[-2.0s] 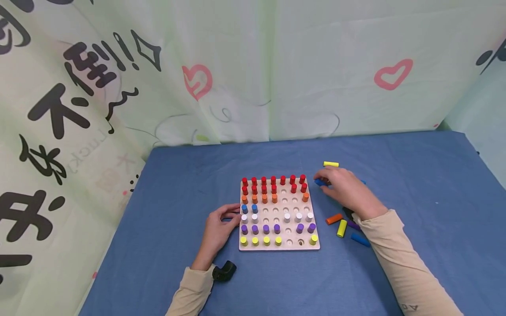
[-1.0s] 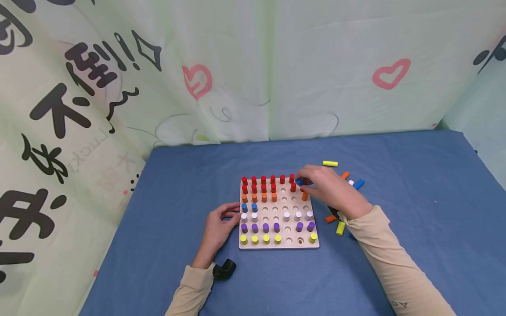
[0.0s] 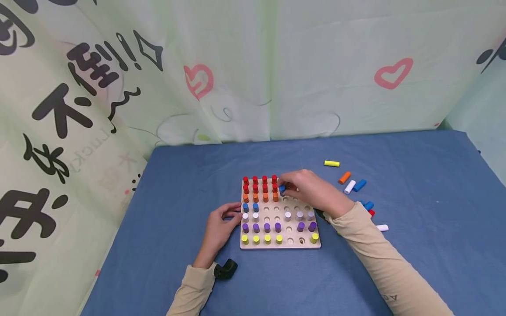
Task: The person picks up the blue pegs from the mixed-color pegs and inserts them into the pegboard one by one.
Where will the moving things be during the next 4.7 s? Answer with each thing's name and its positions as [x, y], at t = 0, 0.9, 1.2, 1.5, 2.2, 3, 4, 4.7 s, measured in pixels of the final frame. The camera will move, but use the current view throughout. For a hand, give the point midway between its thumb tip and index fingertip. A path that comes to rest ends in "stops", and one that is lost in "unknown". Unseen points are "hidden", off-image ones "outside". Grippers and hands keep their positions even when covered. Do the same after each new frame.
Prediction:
blue peg: [282, 189] [271, 194] [268, 197] [267, 201] [265, 207] stops
right hand: [287, 192] [274, 197] [271, 200] [271, 202] [269, 209] [271, 207] [288, 203] [306, 204]

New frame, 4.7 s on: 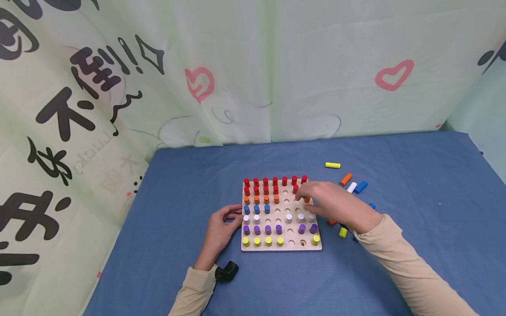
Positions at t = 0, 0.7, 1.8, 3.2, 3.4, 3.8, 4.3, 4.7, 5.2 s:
blue peg: hidden hidden [357, 207] [353, 206] [350, 204] [341, 197] [333, 195] [325, 195] [317, 194]
right hand: [307, 206] [324, 205] [354, 212] [353, 208] [350, 206] [341, 199] [334, 198] [326, 198] [319, 197]

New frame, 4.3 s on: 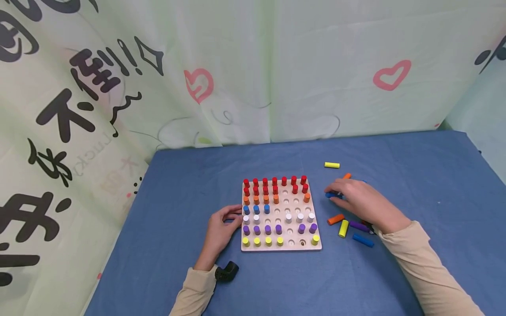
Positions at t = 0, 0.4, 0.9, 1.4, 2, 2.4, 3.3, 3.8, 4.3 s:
blue peg: [332, 194] [324, 194] [316, 193] [307, 194] [296, 196] [289, 198] [280, 202] [277, 206] [276, 208]
right hand: [333, 198] [325, 197] [318, 197] [310, 198] [301, 199] [294, 200] [284, 206] [281, 208] [280, 210]

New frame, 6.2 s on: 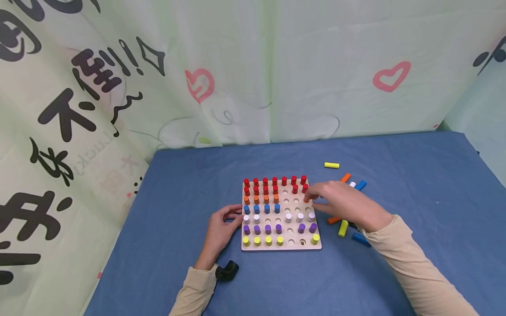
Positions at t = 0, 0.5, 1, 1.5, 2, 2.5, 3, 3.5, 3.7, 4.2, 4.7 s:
blue peg: [361, 239] [361, 239] [361, 239] [361, 239] [359, 239] [358, 238] [356, 238] [353, 234] [348, 229] [338, 216] [328, 207]
right hand: [315, 205] [330, 206] [341, 212] [347, 220] [351, 230] [355, 236] [355, 240] [353, 236] [348, 231] [337, 220] [330, 211]

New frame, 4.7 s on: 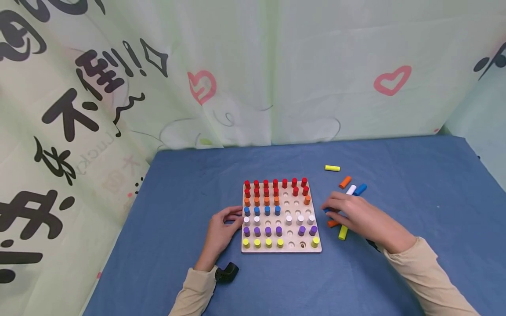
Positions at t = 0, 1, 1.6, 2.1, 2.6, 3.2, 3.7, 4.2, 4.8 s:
blue peg: [328, 210] [309, 204] [300, 203] [295, 203] [290, 206] stops
right hand: [330, 214] [311, 205] [304, 203] [298, 203] [294, 207] [291, 209] [291, 211] [292, 211] [304, 208]

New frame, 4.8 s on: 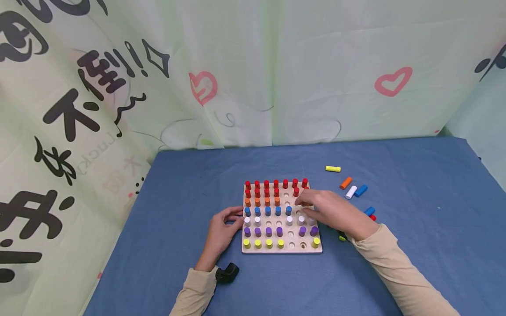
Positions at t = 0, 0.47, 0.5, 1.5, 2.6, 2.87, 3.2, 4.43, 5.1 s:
right hand: [304, 210] [317, 208] [318, 208] [344, 208] [361, 211] [364, 211] [366, 213] [362, 214] [361, 210]

